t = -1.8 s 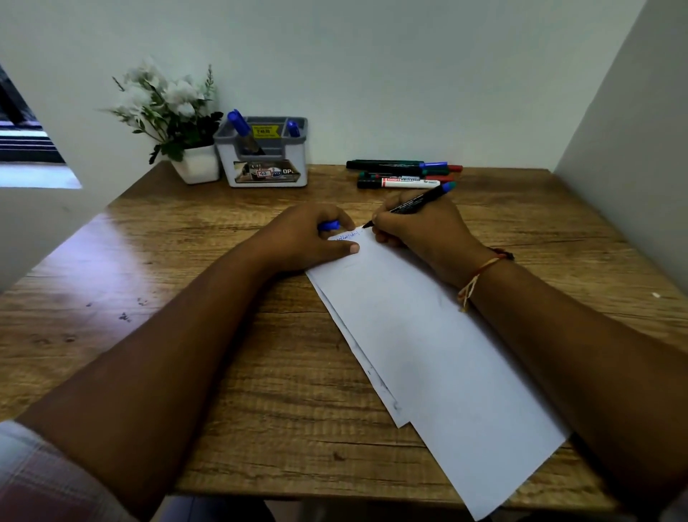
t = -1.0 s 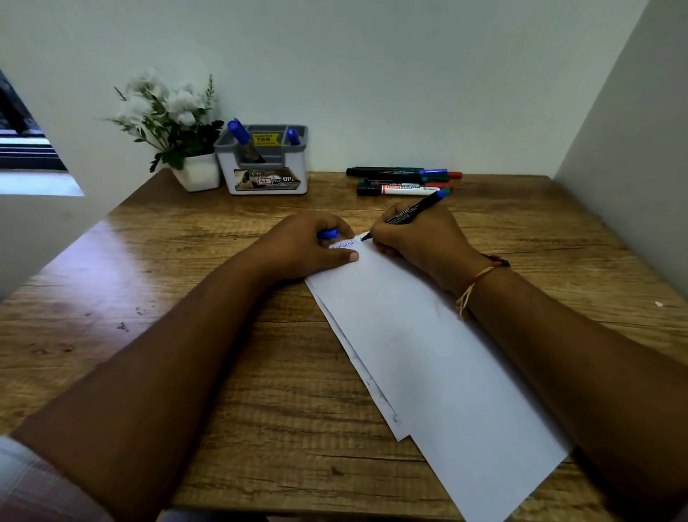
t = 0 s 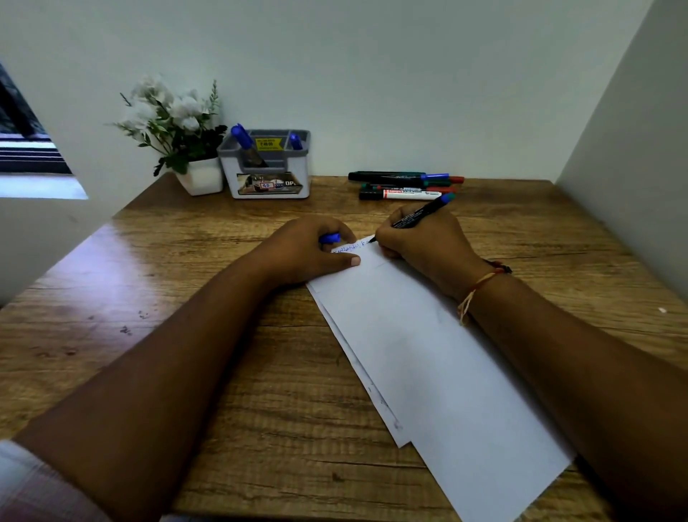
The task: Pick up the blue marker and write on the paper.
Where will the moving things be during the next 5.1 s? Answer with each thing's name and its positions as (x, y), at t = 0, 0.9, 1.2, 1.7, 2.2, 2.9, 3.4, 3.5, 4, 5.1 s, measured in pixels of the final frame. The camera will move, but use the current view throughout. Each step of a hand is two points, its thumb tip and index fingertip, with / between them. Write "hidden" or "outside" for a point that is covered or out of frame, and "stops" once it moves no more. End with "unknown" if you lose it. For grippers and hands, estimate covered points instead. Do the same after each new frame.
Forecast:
blue marker with dark barrel: (415, 216) (420, 213) (422, 212) (423, 214) (424, 211) (424, 211) (427, 211) (427, 210) (429, 209) (425, 184)
blue marker cap: (330, 238) (330, 238) (330, 238) (330, 238) (329, 238) (328, 238) (328, 239) (329, 239) (328, 239) (330, 204)
left hand: (358, 257)/(357, 238) (358, 257)/(357, 237) (358, 257)/(357, 237) (359, 257)/(357, 237) (358, 256)/(357, 237) (358, 257)/(356, 238) (358, 257)/(356, 238) (357, 256)/(356, 238) (357, 255)/(357, 236) (347, 210)/(348, 200)
right hand: (385, 235)/(386, 244) (391, 234)/(392, 244) (392, 231)/(392, 244) (392, 231)/(393, 244) (394, 227)/(397, 243) (396, 226)/(394, 242) (397, 224)/(396, 237) (396, 223)/(396, 236) (399, 221)/(397, 238) (407, 170)/(389, 178)

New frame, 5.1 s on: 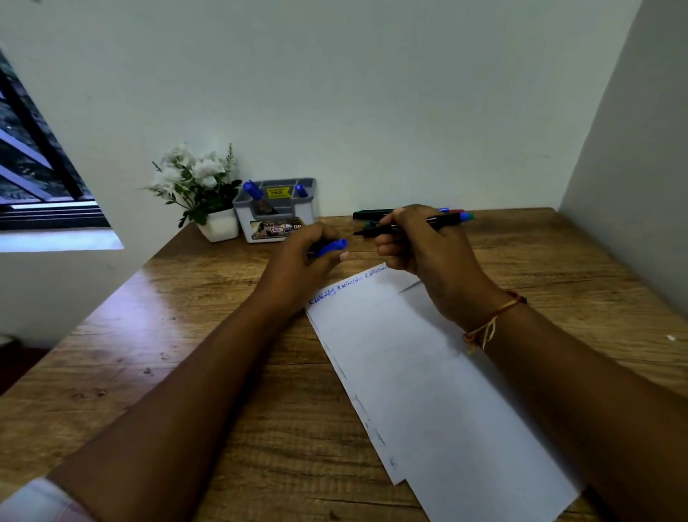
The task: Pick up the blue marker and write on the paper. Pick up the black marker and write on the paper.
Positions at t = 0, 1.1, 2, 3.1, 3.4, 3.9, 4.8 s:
blue marker with dark barrel: (419, 224) (400, 247) (254, 181) (260, 200) (244, 200) stops
black marker with white barrel: (407, 230) (407, 230) (407, 230) (407, 230) (407, 230) (401, 230) (376, 222)
blue marker cap: (332, 246) (346, 258) (212, 190) (247, 188) (238, 196) stops
black marker cap: (372, 233) (372, 233) (372, 233) (372, 233) (372, 233) (373, 230) (331, 221)
left hand: (346, 252)/(346, 244) (358, 267)/(356, 251) (231, 188)/(208, 178) (238, 196)/(238, 189) (322, 250)/(323, 246) (332, 257)/(330, 249) (342, 236)/(318, 191)
right hand: (398, 214)/(381, 223) (376, 234)/(378, 249) (387, 220)/(379, 228) (361, 248)/(363, 235) (381, 234)/(385, 231) (418, 228)/(419, 220) (389, 226)/(389, 218)

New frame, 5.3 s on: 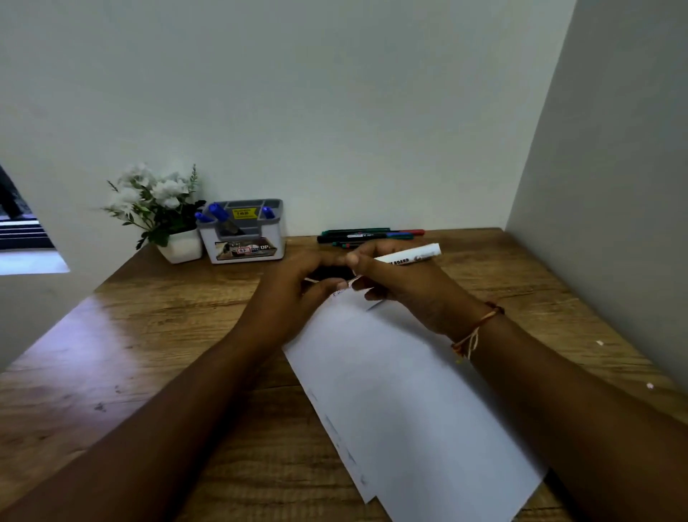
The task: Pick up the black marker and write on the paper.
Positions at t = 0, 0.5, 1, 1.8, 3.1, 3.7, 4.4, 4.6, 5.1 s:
left hand: (339, 279)/(349, 258) (344, 291)/(349, 281) (335, 283)/(341, 268) (343, 310)/(345, 289) stops
right hand: (351, 256)/(352, 261) (354, 265)/(349, 280) (358, 251)/(347, 271) (367, 273)/(364, 283) (374, 280)/(382, 295) (374, 279)/(381, 293) (377, 276)/(384, 288) stops

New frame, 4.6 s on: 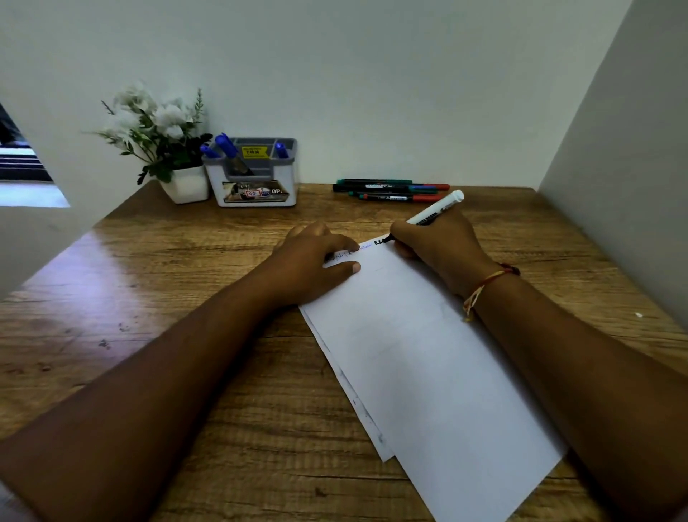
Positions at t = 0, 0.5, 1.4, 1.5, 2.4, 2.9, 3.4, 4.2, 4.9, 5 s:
black marker with white barrel: (427, 213) (430, 212) (434, 210) (435, 211) (436, 211) (439, 209) (465, 202) (405, 198) (391, 209) (391, 208)
left hand: (358, 261)/(360, 241) (358, 261)/(360, 241) (357, 261)/(360, 242) (357, 261)/(360, 242) (357, 260)/(361, 241) (357, 261)/(361, 240) (344, 248)/(340, 220) (347, 232)/(338, 207) (349, 239)/(353, 215) (347, 239)/(351, 215)
right hand: (398, 229)/(404, 245) (401, 227)/(406, 242) (405, 224)/(409, 238) (406, 224)/(410, 238) (410, 224)/(408, 237) (409, 222)/(410, 234) (424, 197)/(424, 211) (388, 186)/(371, 205) (373, 198)/(360, 219) (371, 201)/(358, 219)

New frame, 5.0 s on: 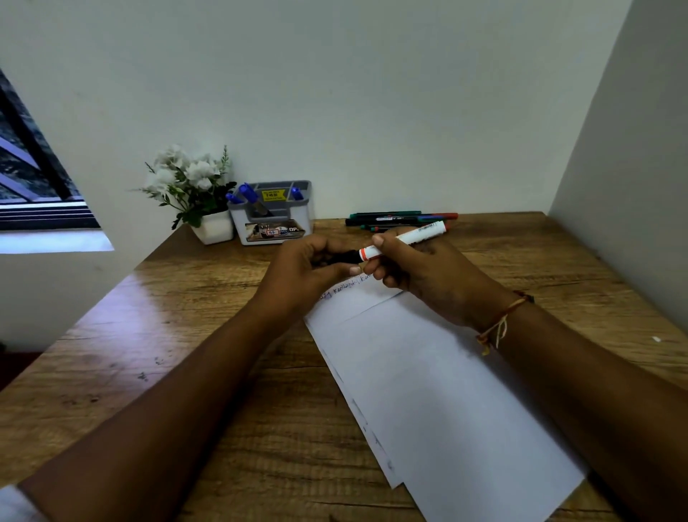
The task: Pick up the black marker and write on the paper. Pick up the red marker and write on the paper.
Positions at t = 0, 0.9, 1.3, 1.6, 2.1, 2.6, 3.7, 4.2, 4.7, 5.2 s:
black marker with white barrel: (396, 242) (284, 164) (289, 176) (298, 189) stops
red marker with black barrel: (385, 228) (385, 228) (385, 228) (385, 228) (385, 228) (408, 233) (402, 250) (357, 248) (378, 291) (363, 259)
black marker cap: (346, 257) (256, 163) (285, 172) (299, 184) stops
red marker cap: (433, 228) (433, 228) (433, 228) (433, 228) (431, 231) (429, 235) (390, 193) (346, 240) (291, 248) hidden
left hand: (356, 273)/(359, 251) (271, 165)/(247, 148) (290, 177)/(289, 170) (288, 197)/(285, 178) (329, 265)/(327, 254) (331, 260)/(328, 251) (327, 221)/(334, 226) (340, 235)/(345, 234) (283, 225)/(298, 226) (309, 300)/(314, 292)
right hand: (377, 238)/(366, 255) (382, 237)/(379, 249) (374, 247)/(373, 250) (371, 252)/(372, 256) (409, 236)/(412, 238) (429, 230)/(435, 221) (393, 201)/(379, 209) (342, 246)/(334, 246) (362, 256)/(346, 256) (328, 265)/(325, 282)

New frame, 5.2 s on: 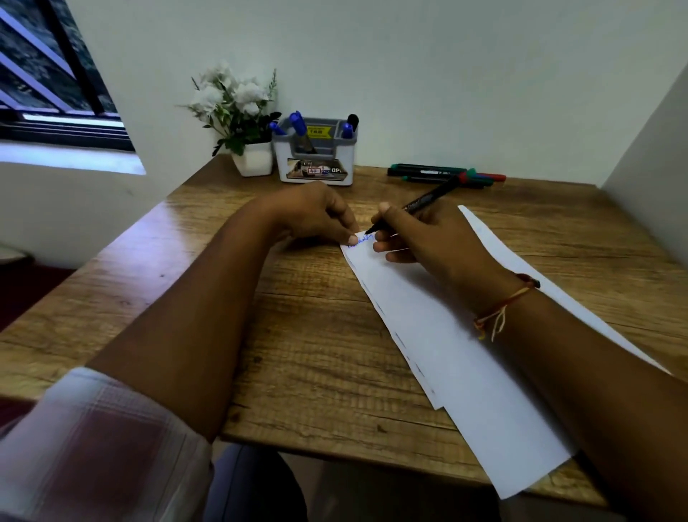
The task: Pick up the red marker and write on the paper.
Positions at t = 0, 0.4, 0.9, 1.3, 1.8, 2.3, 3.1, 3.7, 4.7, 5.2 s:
red marker with black barrel: (417, 203) (408, 225) (400, 226) (403, 224) (403, 222) (406, 223) (409, 222) (411, 220) (415, 220) (418, 219)
right hand: (383, 204)/(375, 223) (369, 244)/(367, 242) (364, 243)/(364, 244) (365, 243)/(367, 248) (367, 242)/(373, 252) (370, 243)/(373, 253) (376, 241)/(379, 252) (379, 239)/(382, 253) (382, 236)/(382, 246) (384, 235)/(385, 243)

